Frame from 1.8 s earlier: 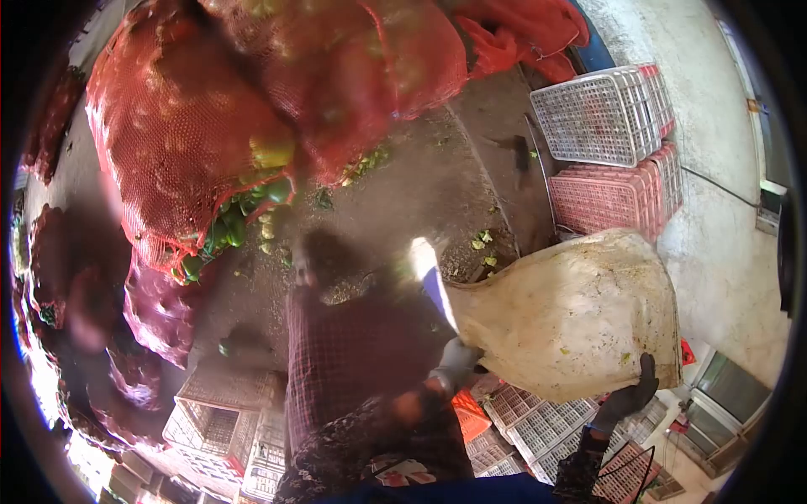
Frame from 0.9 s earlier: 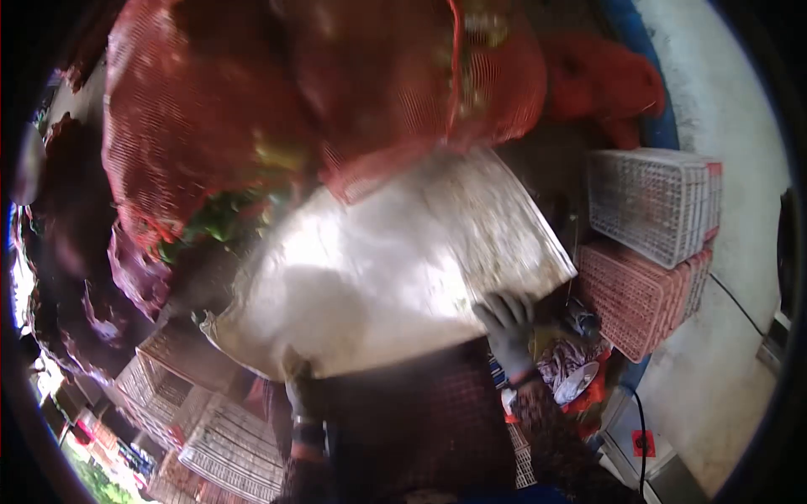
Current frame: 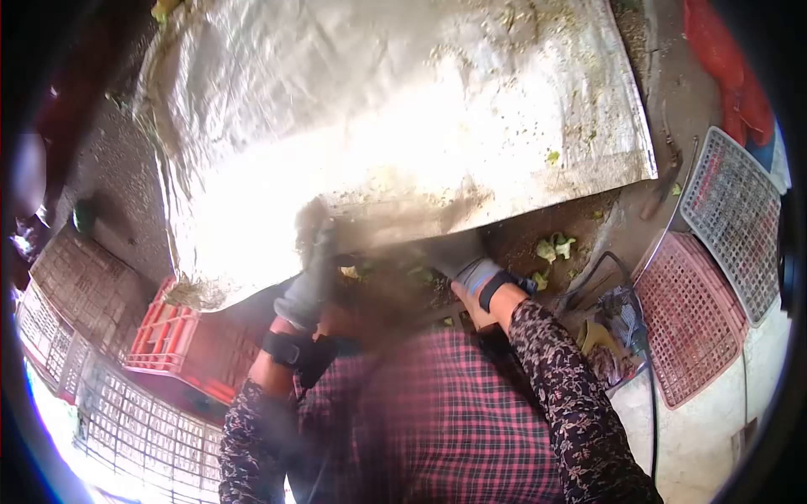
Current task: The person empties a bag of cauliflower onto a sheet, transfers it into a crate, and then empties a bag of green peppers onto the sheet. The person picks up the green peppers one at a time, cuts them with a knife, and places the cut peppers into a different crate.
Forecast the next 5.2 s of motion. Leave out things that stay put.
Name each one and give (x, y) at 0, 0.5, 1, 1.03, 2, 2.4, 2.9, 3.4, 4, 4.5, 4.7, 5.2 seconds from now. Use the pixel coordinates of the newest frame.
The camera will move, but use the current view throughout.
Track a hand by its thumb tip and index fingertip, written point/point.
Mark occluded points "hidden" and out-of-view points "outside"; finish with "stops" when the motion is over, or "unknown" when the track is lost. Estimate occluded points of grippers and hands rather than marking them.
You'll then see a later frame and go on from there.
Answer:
white woven sack sheet: (385, 132) (361, 63) stops
handful of pale green vegetable scraps: (552, 252) (552, 252) (547, 242) (546, 241) (539, 281) (557, 287) (605, 304) hidden hidden hidden hidden hidden
left hand: (334, 223)/(326, 203) (371, 277)/(355, 258) (387, 275)/(376, 266) (396, 272)/(386, 259) (487, 251)/(482, 230) (545, 248)/(538, 238) (624, 323)/(606, 267) unknown
right hand: (414, 249)/(410, 216) (494, 262)/(498, 236) (542, 248)/(563, 229) (542, 247)/(562, 230) (538, 285)/(550, 276) (538, 271)/(543, 257) (610, 350)/(613, 298) unknown

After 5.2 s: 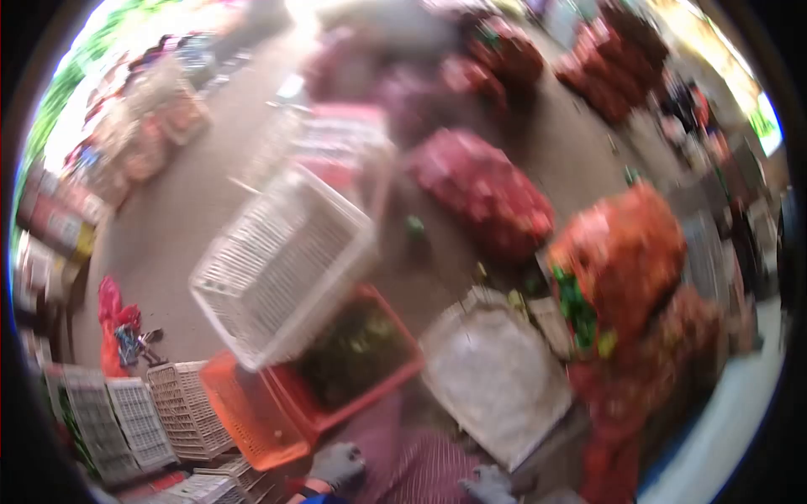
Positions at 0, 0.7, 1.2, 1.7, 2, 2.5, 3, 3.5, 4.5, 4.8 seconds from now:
red mesh bag of peppers with drawstring: (649, 359) (649, 359) (649, 359) (649, 359) (649, 359) (649, 359) (649, 359) (626, 403) (597, 426) (589, 416)
left hand: (365, 462)/(357, 454) (439, 498)/(434, 497) (504, 411)/(504, 411) (514, 437)/(514, 431) (515, 436)/(517, 431) (512, 449)/(513, 443) (520, 441)/(525, 435) (598, 389)/(596, 386) (543, 406)/(545, 406) (534, 389)/(532, 390)
right hand: (466, 480)/(475, 473) outside (565, 449)/(565, 444) (609, 332)/(622, 322) (613, 340)/(611, 336) (588, 377)/(584, 372) (584, 423)/(594, 421) (618, 439)/(623, 439) (561, 444)/(563, 440) (559, 442)/(559, 440)

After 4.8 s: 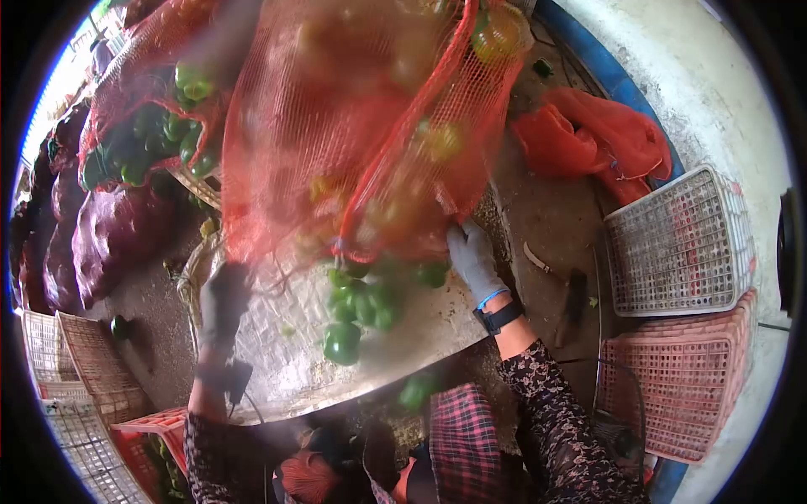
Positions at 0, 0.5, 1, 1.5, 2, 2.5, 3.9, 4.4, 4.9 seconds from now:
curved knife: (570, 285) (570, 285) (572, 276) (580, 290) (359, 265) (268, 334) hidden (255, 352) (311, 350)
red mesh bag of peppers with drawstring: (366, 126) (331, 111) stops
green bell pepper: hidden hidden (311, 360) (311, 360) (298, 357) (200, 392) (199, 416) (200, 400) (227, 400)
left hand: (239, 269)/(247, 274) (296, 366)/(287, 346) (282, 411)/(281, 398) (315, 387)/(284, 355) (288, 368)/(284, 355) (199, 407)/(177, 380) (178, 424)/(190, 408) (185, 410)/(186, 392) (209, 407)/(223, 378)
right hand: (451, 226)/(450, 223) (452, 260)/(450, 251) (555, 285)/(556, 270) (536, 295)/(538, 280) (278, 341)/(276, 330) (201, 411)/(186, 363) (182, 437)/(153, 424) (198, 423)/(182, 392) (239, 415)/(245, 408)

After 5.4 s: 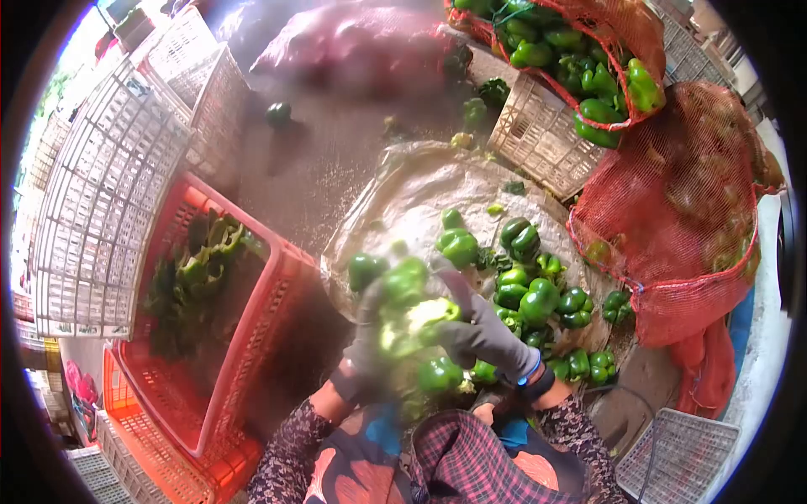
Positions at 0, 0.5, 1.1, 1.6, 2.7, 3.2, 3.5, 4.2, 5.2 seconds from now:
curved knife: (456, 290) (460, 275) (450, 262) (452, 207) (426, 289) (424, 280) (457, 283) (266, 213) hidden
green bell pepper: (410, 306) (429, 300) (362, 291) (368, 314) hidden hidden hidden hidden hidden
green bell pepper: (366, 271) (366, 271) (366, 271) (366, 271) (405, 294) (406, 296) (420, 305) (294, 291) (160, 365)
left hand: (370, 292)/(407, 282) (237, 301)/(205, 262) (346, 281)/(373, 267) (362, 290)/(366, 289) (396, 304)/(389, 273) (403, 300)/(395, 275) (407, 302)/(410, 280) (249, 302)/(286, 269) (105, 408)/(123, 396)
right hand: (439, 335)/(433, 276) (441, 304)/(453, 251) (425, 271)/(420, 262) (441, 215)/(443, 224) (408, 301)/(416, 271) (414, 296)/(413, 272) (447, 303)/(440, 272) (265, 267)/(249, 196) (117, 421)/(104, 384)

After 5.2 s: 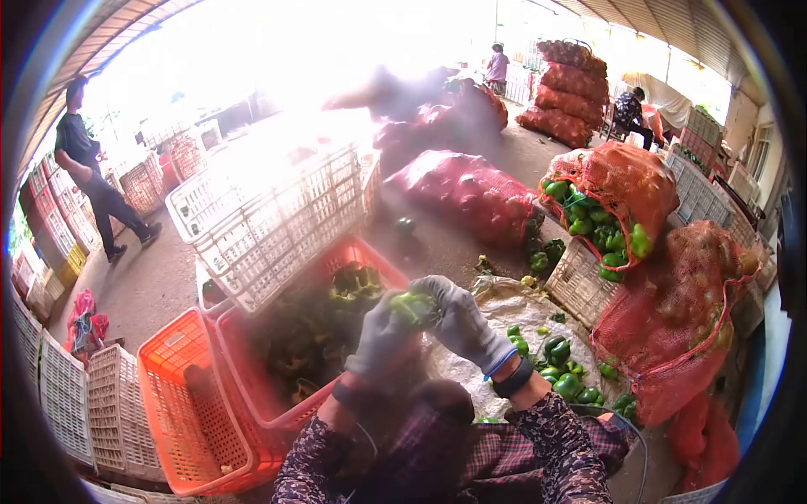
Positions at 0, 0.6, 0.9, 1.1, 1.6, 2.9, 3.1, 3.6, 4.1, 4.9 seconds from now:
curved knife: hidden (419, 252) (429, 260) (435, 264) (451, 276) (548, 351) (565, 352) (526, 349) (503, 379) (485, 375)
green bell pepper: (412, 307) (383, 273) (361, 285) (388, 304) (413, 299) hidden hidden hidden hidden hidden
green bell pepper: hidden hidden hidden hidden hidden hidden (493, 418) (491, 377) (480, 377) (474, 383)
left hand: (404, 298)/(418, 299) (353, 275)/(352, 263) (360, 280)/(367, 271) (393, 298)/(392, 284) (397, 284)/(408, 283) (489, 438)/(512, 419) (502, 402)/(500, 396) (498, 352)/(497, 350) (488, 362)/(482, 351) (470, 382)/(467, 367)
right hand: (416, 304)/(415, 288) (405, 273)/(399, 262) (373, 300)/(376, 272) (383, 308)/(385, 275) (432, 284)/(422, 281) (541, 360)/(544, 359) (556, 360)/(560, 360) (526, 362)/(523, 350) (491, 363)/(489, 362) (470, 385)/(483, 366)

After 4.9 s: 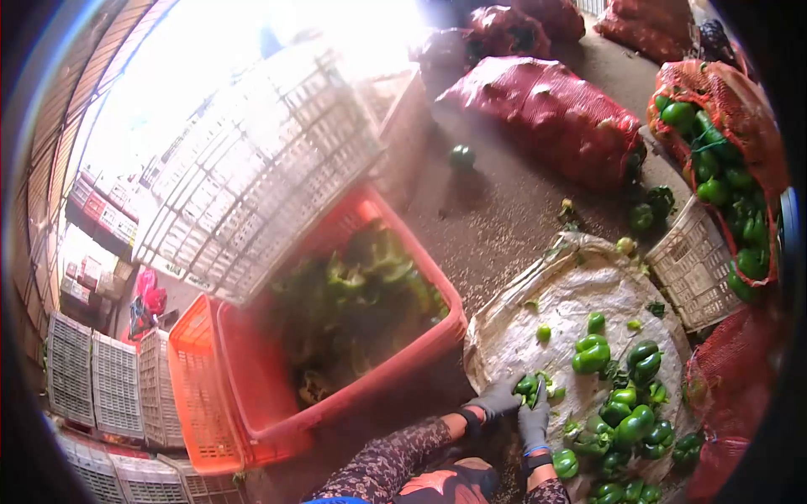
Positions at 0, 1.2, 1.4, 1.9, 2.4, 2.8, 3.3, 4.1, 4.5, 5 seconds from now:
curved knife: (542, 391) (484, 353) (318, 383) (368, 407) (419, 425) (461, 436) (504, 444) hidden hidden hidden
green bell pepper: (530, 388) (417, 341) (394, 330) (439, 345) (422, 357) (492, 357) (535, 382) (551, 394) (551, 394) hidden
green bell pepper: (590, 354) (590, 354) (590, 354) (590, 354) (590, 354) (590, 354) (590, 354) (590, 354) (594, 356) (570, 365)
left hand: (518, 400)/(522, 373) (335, 412)/(358, 364) (304, 413)/(304, 365) (319, 422)/(345, 392) (279, 405)/(318, 388) (274, 394)/(276, 374) (433, 416)/(450, 421) (324, 353)/(329, 328) (308, 406)/(307, 376) (578, 344)/(574, 352)
right hand: (519, 401)/(544, 377) (397, 392)/(493, 275) (306, 418)/(293, 353) (329, 443)/(327, 425) (392, 435)/(381, 412) (411, 451)/(410, 424) (474, 447)/(481, 427) unknown

